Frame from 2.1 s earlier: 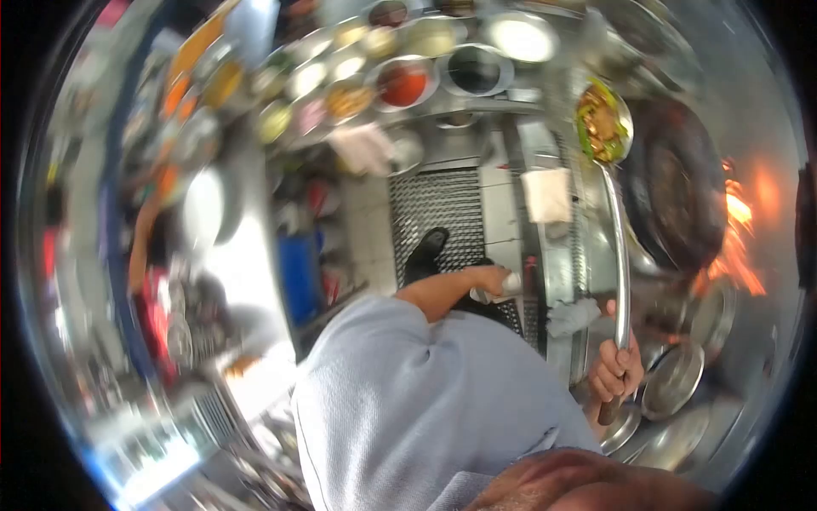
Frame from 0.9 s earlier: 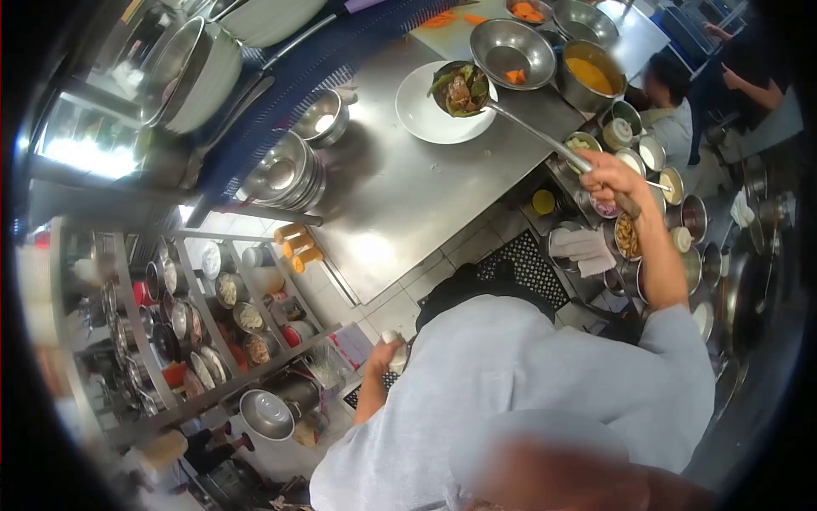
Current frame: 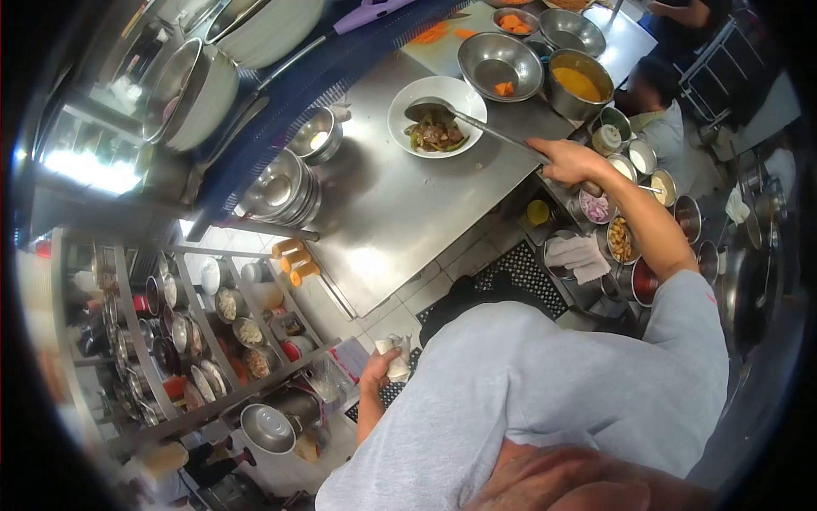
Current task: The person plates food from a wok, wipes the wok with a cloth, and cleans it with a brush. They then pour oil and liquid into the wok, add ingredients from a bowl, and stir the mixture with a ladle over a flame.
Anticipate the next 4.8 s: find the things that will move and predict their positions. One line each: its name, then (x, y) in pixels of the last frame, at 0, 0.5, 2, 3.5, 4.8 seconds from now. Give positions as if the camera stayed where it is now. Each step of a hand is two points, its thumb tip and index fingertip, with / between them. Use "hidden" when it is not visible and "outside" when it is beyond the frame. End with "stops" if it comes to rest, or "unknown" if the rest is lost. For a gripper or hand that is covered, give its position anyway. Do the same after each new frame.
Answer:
long steel ladle: (447, 109) (438, 105) outside hidden outside
white cloth: (393, 358) (394, 287) (639, 446) (655, 407) (647, 407)
left hand: (400, 351)/(398, 345) (377, 280)/(397, 254) (639, 450)/(644, 444) (664, 409)/(655, 407) (645, 416)/(638, 414)
right hand: (552, 171)/(532, 142) (534, 194)/(523, 157) outside unknown

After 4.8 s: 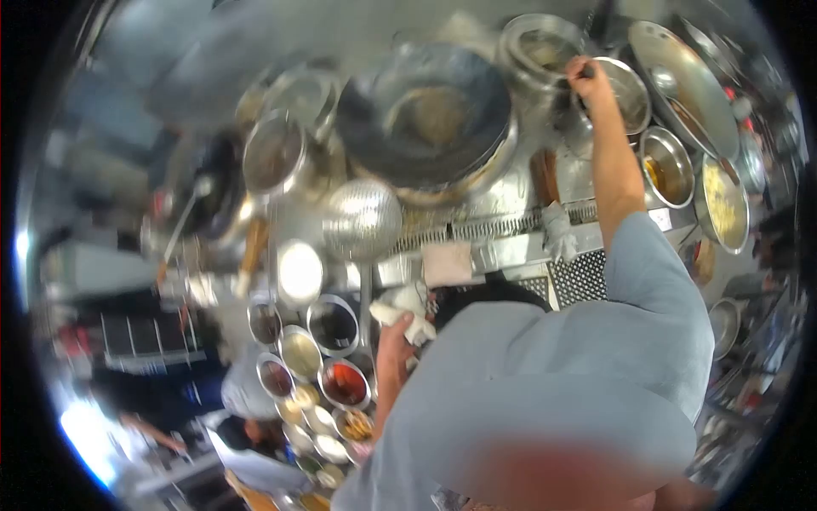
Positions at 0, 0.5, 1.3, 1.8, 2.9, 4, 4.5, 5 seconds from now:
long steel ladle: (551, 60) (498, 53) (402, 143) (406, 138) (398, 148) (411, 131) (405, 121) (408, 112)
white cloth: (402, 313) (432, 256) (364, 206) (381, 204) (370, 209) (366, 198) (368, 188) (397, 206)
bamboo wok brush: (545, 179) (545, 179) (551, 188) (435, 112) (434, 128) (448, 118) (422, 156) (407, 138)
grey rag: (558, 231) (558, 231) (557, 224) (458, 115) (457, 119) (471, 114) (441, 153) (431, 142)
left hand: (411, 316)/(415, 292) (424, 253)/(455, 233) (350, 197)/(376, 194) (367, 198)/(383, 196) (358, 202)/(370, 207) (365, 189)/(377, 196) (361, 178)/(377, 183) (390, 215)/(384, 202)
right hand: (582, 60)/(582, 60) (578, 99)/(549, 95) (551, 222)/(562, 205) (453, 132)/(454, 111) (446, 114)/(448, 96) (465, 115)/(468, 103) (448, 159)/(436, 140) (452, 142)/(426, 127)

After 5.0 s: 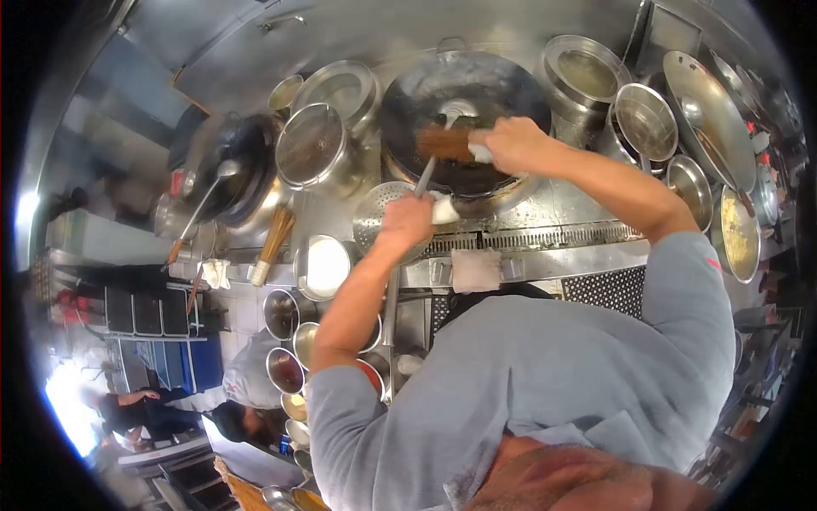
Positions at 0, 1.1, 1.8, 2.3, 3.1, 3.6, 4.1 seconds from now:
long steel ladle: (453, 118) (448, 127) (364, 179) (372, 200) stops
white cloth: (439, 208) (445, 207) (424, 290) (417, 286) (461, 199) (464, 195) (461, 189)
bamboo wok brush: (453, 143) (481, 67) (455, 160) (506, 113) (482, 91) (493, 85) (444, 115)
grey rag: (481, 149) (517, 76) (481, 160) (530, 109) (508, 98) (519, 96) (460, 120)
left hand: (431, 217)/(425, 204) (446, 217)/(443, 209) (439, 303)/(414, 290) (432, 298)/(411, 289) (439, 189)/(462, 188) (463, 188)/(462, 188) (468, 187)/(456, 181)
right hand: (504, 151)/(479, 133) (514, 88)/(504, 69) (479, 159)/(469, 136) (515, 120)/(513, 102) (500, 107)/(503, 99) (511, 103)/(512, 96) (453, 129)/(462, 119)

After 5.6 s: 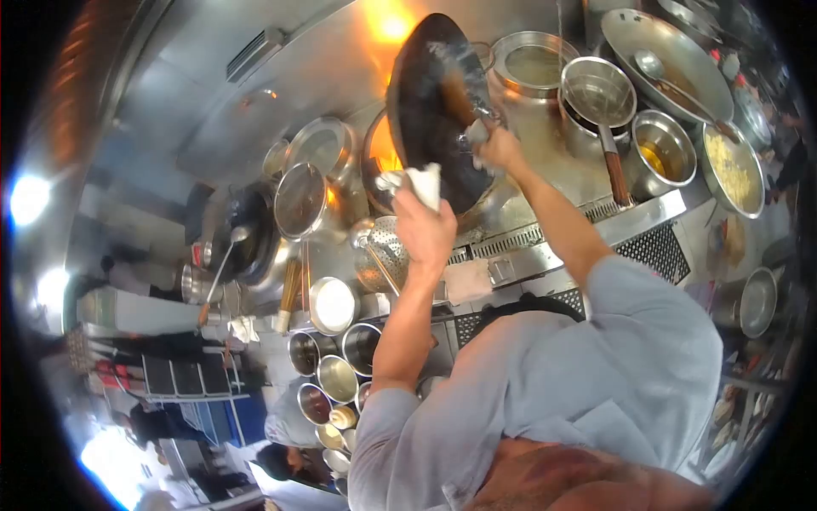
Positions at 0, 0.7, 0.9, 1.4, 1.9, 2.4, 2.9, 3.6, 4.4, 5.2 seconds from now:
white cloth: (419, 184) (427, 209) (429, 209) (427, 210) (428, 210) (431, 210) (493, 243) (571, 176) (517, 244) (608, 231)
large black wok: (440, 115) (423, 147) stops
bamboo wok brush: (462, 106) (418, 94) (423, 181) (412, 174) (435, 151) (481, 94) (561, 198) stops
grey rag: (481, 141) (437, 113) (457, 176) (450, 170) (465, 144) (513, 115) (575, 230) (605, 161) (602, 148) (618, 112)
mesh strainer with wooden handle: (597, 92) (597, 92) (597, 92) (597, 92) (597, 92) (597, 92) (597, 92) (548, 67) (500, 119) (569, 163)
steel oil pot: (592, 123) (592, 123) (592, 123) (592, 123) (592, 123) (592, 123) (592, 123) (603, 114) (591, 115) (584, 87)
left hand: (437, 197)/(401, 179) (426, 205)/(407, 217) (426, 206)/(409, 216) (425, 205)/(408, 214) (426, 207)/(411, 215) (429, 204)/(420, 213) (485, 240)/(503, 227) (583, 181)/(576, 175) (531, 258)/(516, 238) (617, 230)/(616, 231)
right hand: (470, 178)/(469, 145) (429, 110)/(431, 102) (456, 176)/(441, 160) (451, 172)/(434, 156) (461, 151)/(447, 137) (505, 132)/(505, 114) (576, 236)/(584, 219) (625, 151)/(615, 152) (608, 133)/(606, 136) (614, 96)/(613, 103)

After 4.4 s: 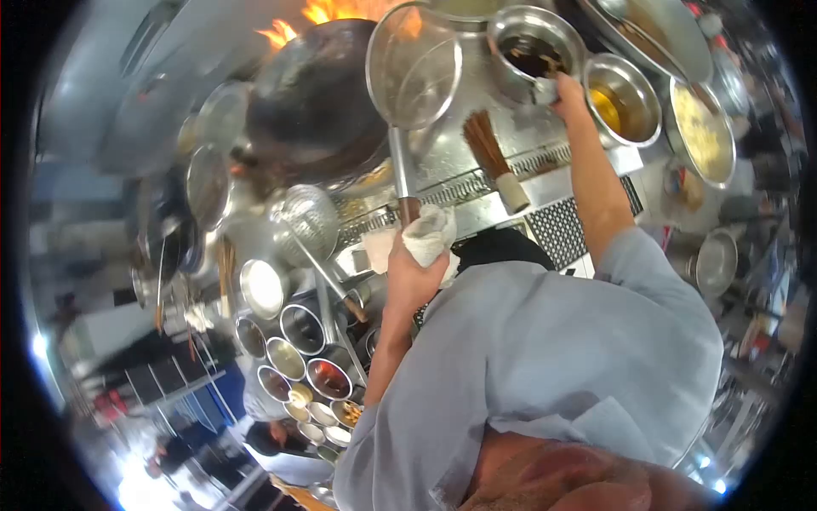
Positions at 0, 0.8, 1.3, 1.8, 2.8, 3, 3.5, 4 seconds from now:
white cloth: (429, 234) (546, 201) (538, 221) (219, 268) (283, 205) (285, 202) (285, 198) (277, 208)
grey rag: (545, 91) (568, 56) (557, 26) (527, 18) outside outside hidden hidden
mesh strainer with wooden handle: (414, 64) (504, 108) (516, 98) stops
mesh strainer with wire handle: (207, 187) (207, 187) (207, 187) (207, 188) (304, 106) (302, 109) (304, 106) (297, 115)
steel oil pot: (534, 54) (526, 24) (474, 26) (430, 29) (374, 36) (369, 34) (342, 44) (318, 63)
left hand: (445, 251)/(428, 224) (557, 203)/(557, 200) (548, 226)/(542, 213) (217, 269)/(224, 261) (282, 218)/(293, 191) (284, 217)/(295, 190) (286, 216)/(296, 189) (277, 223)/(286, 194)
right hand: (554, 75)/(552, 77) (565, 37)/(562, 45) (541, 6)/(537, 15) outside/(511, 7) outside outside (342, 0)/outside (308, 21)/(315, 15)

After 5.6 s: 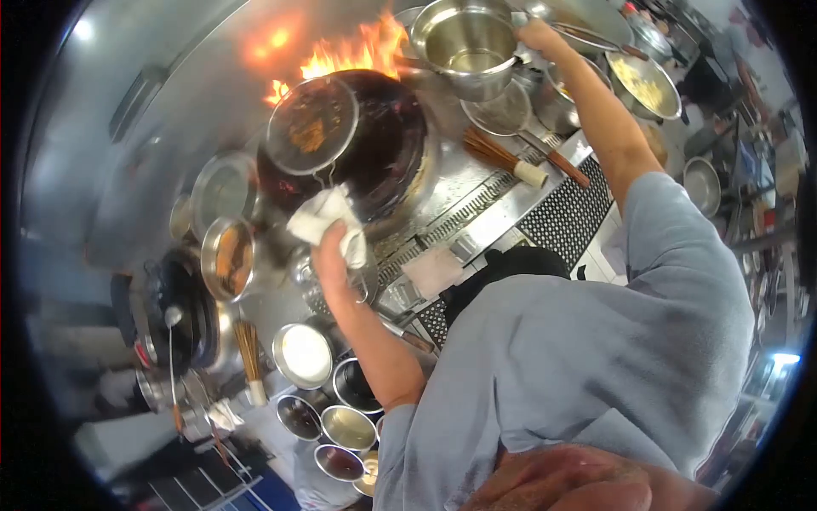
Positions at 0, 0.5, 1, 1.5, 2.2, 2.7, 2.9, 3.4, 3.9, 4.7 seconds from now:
white cloth: (328, 221) (417, 173) (541, 129) (487, 120) (486, 109) (487, 116) (496, 119) (513, 201) (470, 381) (476, 367)
grey rag: (522, 28) (543, 85) (591, 129) (581, 183) (567, 187) (569, 110) (584, 85) (600, 78) (347, 253) (550, 275)
mesh strainer with wooden handle: (497, 107) (497, 107) (497, 107) (502, 111) (508, 93) (513, 17) outside outside (230, 217) (228, 260)
mesh strainer with wire handle: (313, 125) (432, 51) (561, 44) (517, 44) (503, 46) (497, 53) (497, 62) (494, 67) (494, 67) hidden
steel oil pot: (466, 43) (496, 82) (502, 94) stops
left hand: (339, 224)/(336, 215) (429, 172)/(422, 176) (553, 126)/(541, 130) (492, 109)/(495, 111) (489, 99)/(481, 95) (490, 106)/(485, 104) (499, 109)/(492, 107) (512, 188)/(504, 187) (479, 384)/(473, 354) (478, 365)/(483, 351)
right hand: (515, 34)/(523, 37) (539, 74)/(544, 82) (587, 114)/(583, 112) (572, 163)/(565, 173) (558, 177)/(553, 179) (572, 124)/(574, 103) (587, 99)/(589, 80) (585, 65)/(577, 66) (327, 254)/(331, 259) (546, 281)/(534, 271)

